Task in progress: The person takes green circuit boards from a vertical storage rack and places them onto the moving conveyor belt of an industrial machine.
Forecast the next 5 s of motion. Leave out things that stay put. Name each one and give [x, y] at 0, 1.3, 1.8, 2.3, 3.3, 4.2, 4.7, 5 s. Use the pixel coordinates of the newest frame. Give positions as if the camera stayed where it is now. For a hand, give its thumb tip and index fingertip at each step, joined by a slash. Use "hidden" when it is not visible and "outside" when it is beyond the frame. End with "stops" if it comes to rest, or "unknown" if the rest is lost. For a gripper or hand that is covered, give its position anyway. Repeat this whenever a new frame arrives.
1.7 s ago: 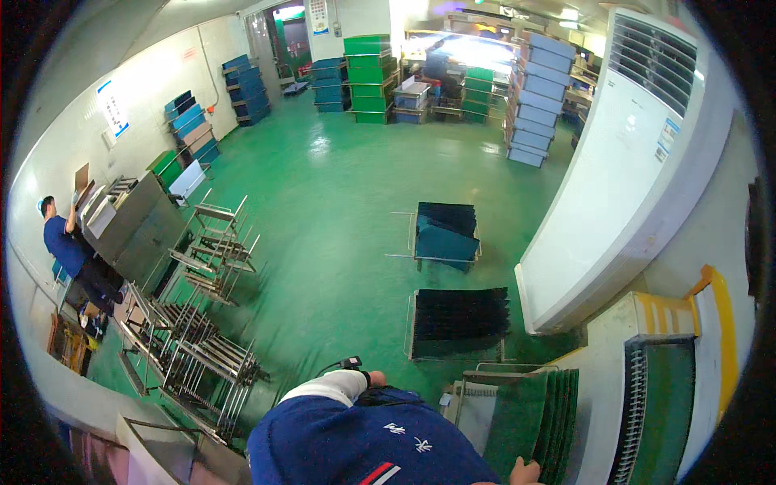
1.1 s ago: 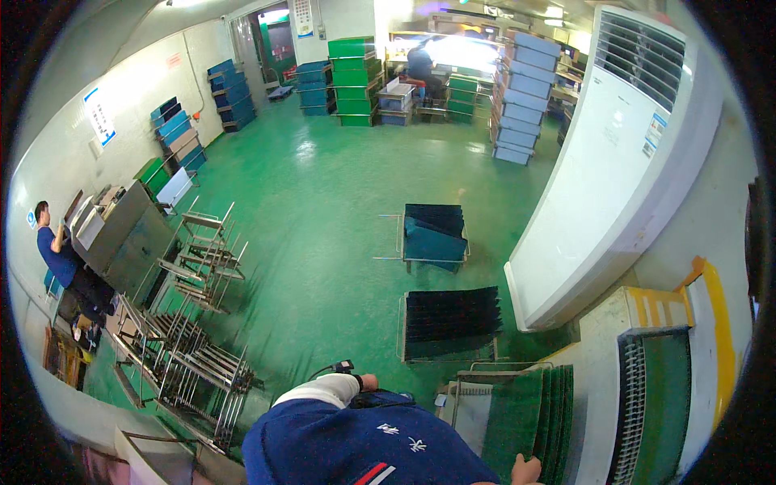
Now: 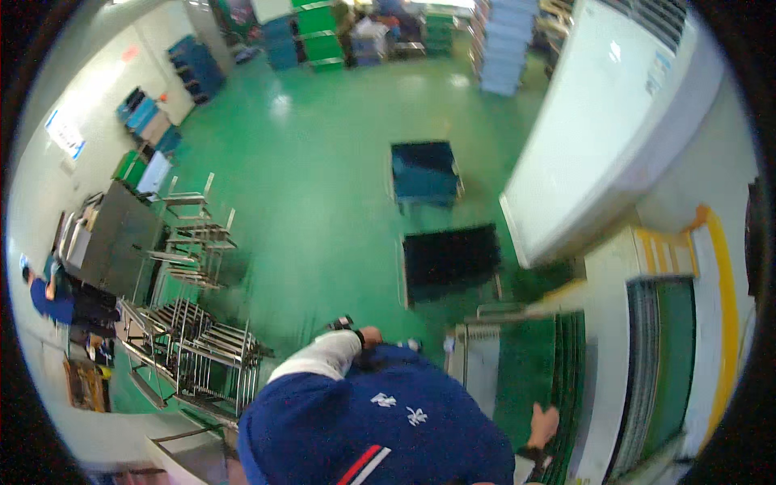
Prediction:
green circuit board: [525, 382] [646, 385] [636, 402] [646, 398] [651, 392] [651, 387] [660, 378] [660, 378]
left hand: [375, 346]/[374, 342] [393, 337]/[391, 338] [385, 332]/[385, 333] [382, 333]/[380, 329] [385, 343]/[383, 340] [376, 352]/[373, 350] [382, 346]/[383, 345] [389, 341]/[387, 339]
right hand: [537, 407]/[544, 411] [593, 483]/[604, 473] [580, 442]/[582, 436] [589, 424]/[589, 420] [602, 419]/[601, 414] [610, 418]/[606, 411] [590, 417]/[585, 409] [549, 413]/[554, 412]

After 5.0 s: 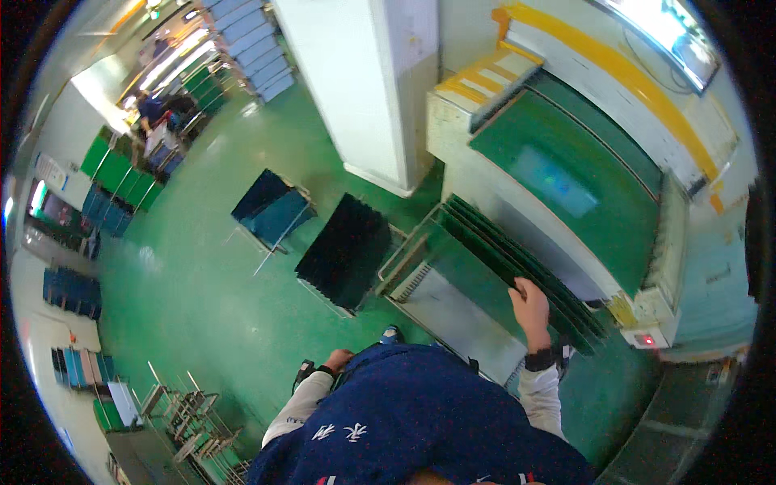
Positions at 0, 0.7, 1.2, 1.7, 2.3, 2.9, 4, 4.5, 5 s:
green circuit board: [479, 276] [477, 281] [477, 283] [477, 283] [479, 283] [480, 279] [562, 227] [557, 232] [547, 244]
right hand: [516, 290]/[521, 284] [514, 294]/[522, 287] [514, 300]/[525, 289] [515, 298]/[523, 290] [515, 297]/[525, 288] [509, 295]/[519, 293] [605, 305]/[611, 303] [559, 329]/[564, 324] [531, 311]/[529, 307]

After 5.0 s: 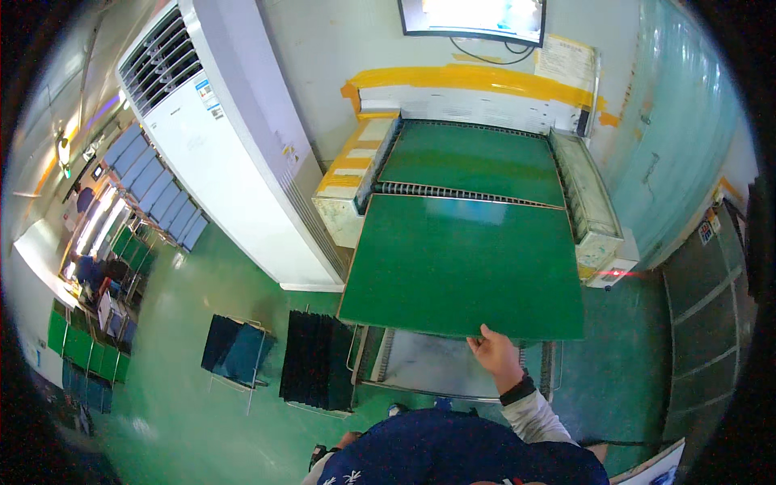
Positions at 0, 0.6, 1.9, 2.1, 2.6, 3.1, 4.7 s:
green circuit board: [467, 267] [503, 238] [495, 220] [494, 221] [490, 218] [482, 216] [475, 202]
right hand: [483, 327]/[480, 325] [482, 306]/[478, 309] [491, 283]/[486, 284] [490, 283]/[485, 284] [488, 279]/[484, 279] [488, 271]/[485, 273] [487, 262]/[483, 262]

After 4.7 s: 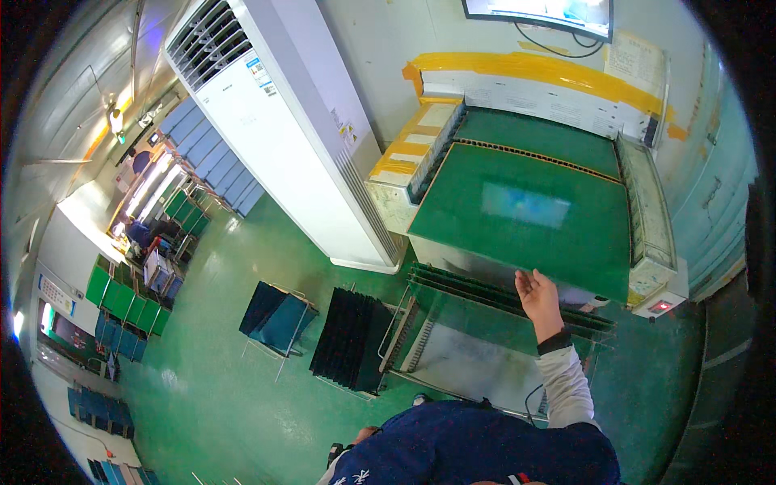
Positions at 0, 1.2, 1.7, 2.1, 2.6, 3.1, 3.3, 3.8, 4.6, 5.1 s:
green circuit board: [525, 216] [508, 177] stops
right hand: [536, 272]/[532, 271] [506, 313]/[508, 305] [498, 328]/[501, 322] [501, 326]/[507, 322] stops

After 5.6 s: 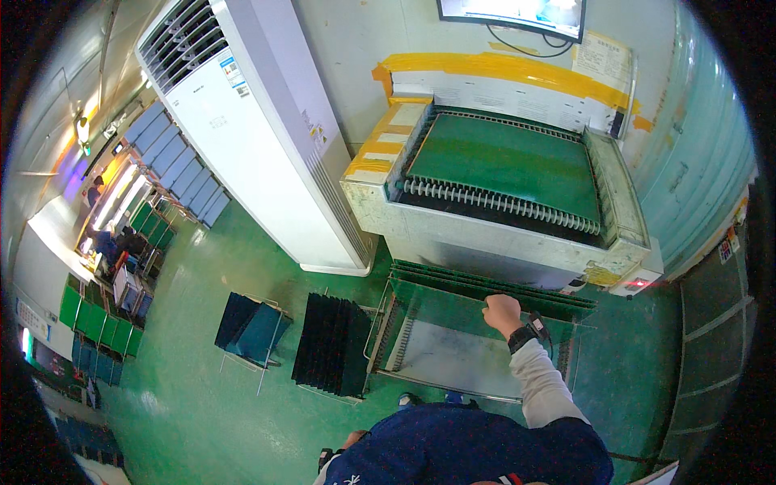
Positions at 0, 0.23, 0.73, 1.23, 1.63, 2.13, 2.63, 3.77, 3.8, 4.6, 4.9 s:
green circuit board: [468, 310] [467, 309] [444, 308] [510, 211] [479, 253] [506, 244] [503, 232] [500, 222] [499, 221] [497, 214] [498, 212]
right hand: [486, 311]/[492, 309] [485, 310]/[492, 307] [511, 297]/[519, 292] [575, 298]/[578, 284] [522, 316]/[522, 311] [513, 304]/[512, 303] [513, 295]/[510, 296] [518, 276]/[516, 278] [518, 276]/[516, 278] [517, 270]/[514, 270] [518, 266]/[515, 266]

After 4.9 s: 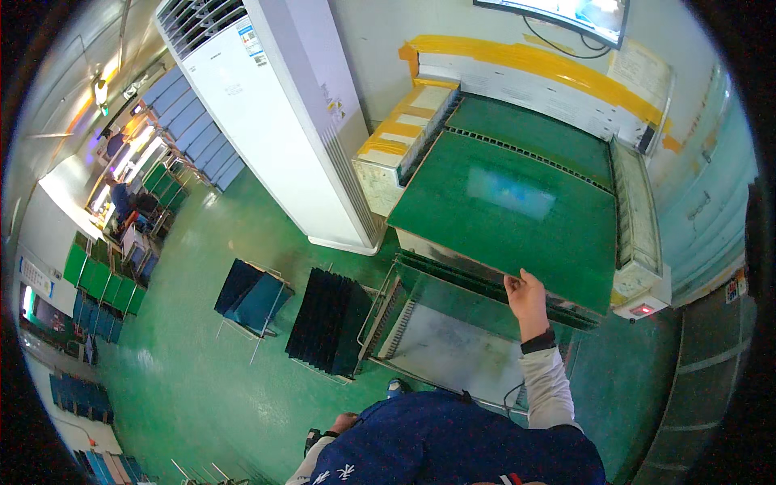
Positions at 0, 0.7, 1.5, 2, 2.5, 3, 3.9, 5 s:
green circuit board: [509, 216] [509, 207] [512, 204] [507, 196] stops
right hand: [524, 271]/[521, 270] [526, 261]/[523, 260] [529, 252]/[525, 253] [526, 256]/[513, 257] [491, 299]/[497, 290] [491, 307]/[498, 304] stops

